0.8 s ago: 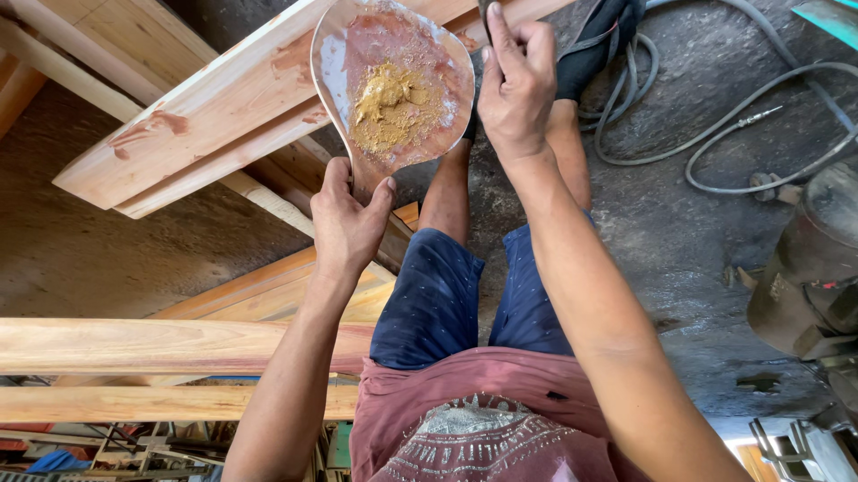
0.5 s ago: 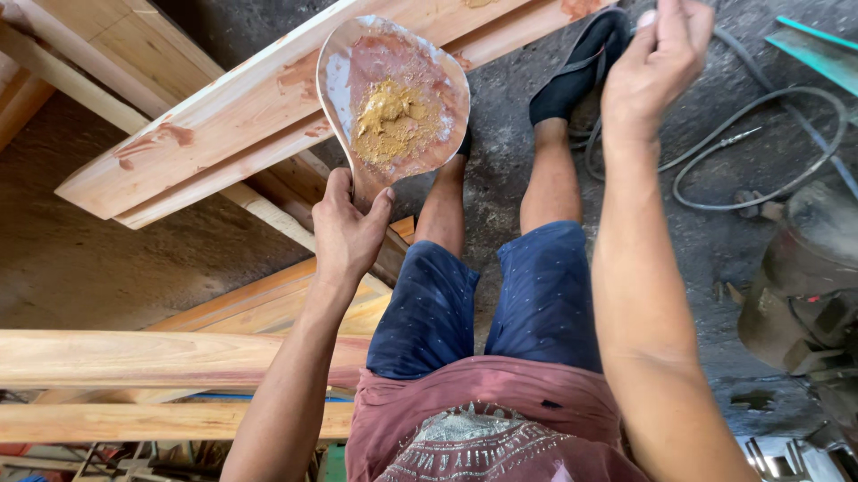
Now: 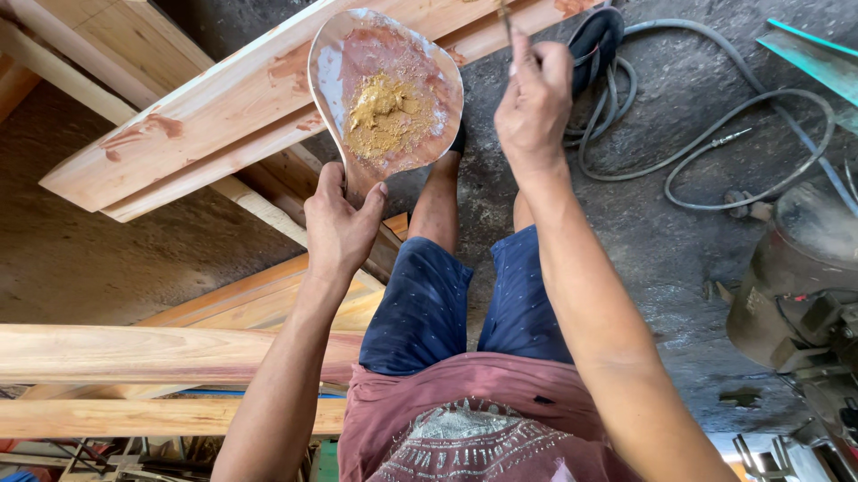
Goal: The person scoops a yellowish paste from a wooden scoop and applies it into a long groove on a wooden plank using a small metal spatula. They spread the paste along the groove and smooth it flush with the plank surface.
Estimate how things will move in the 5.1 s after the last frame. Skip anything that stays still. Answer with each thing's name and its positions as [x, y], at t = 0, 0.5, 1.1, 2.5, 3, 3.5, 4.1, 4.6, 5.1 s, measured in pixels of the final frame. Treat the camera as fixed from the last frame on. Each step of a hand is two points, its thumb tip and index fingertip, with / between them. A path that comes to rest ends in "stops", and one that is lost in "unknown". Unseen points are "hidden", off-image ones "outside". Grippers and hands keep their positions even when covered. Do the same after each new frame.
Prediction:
wooden scoop with yellow paste: [386, 96] [383, 95] [384, 97] [385, 97] [386, 99] [482, 131] outside outside outside
small metal spatula: [507, 25] [489, 28] hidden hidden [440, 95] [696, 151] hidden hidden outside
left hand: [381, 187]/[356, 189] [379, 187]/[355, 187] [378, 185]/[353, 187] [380, 186]/[352, 190] [384, 188]/[358, 192] [461, 230]/[431, 218] [807, 92]/[768, 71] outside outside
right hand: [525, 64]/[520, 27] [503, 73]/[500, 31] [507, 64]/[495, 28] [497, 61]/[488, 21] [468, 130]/[453, 105] [711, 184]/[721, 158] outside outside outside

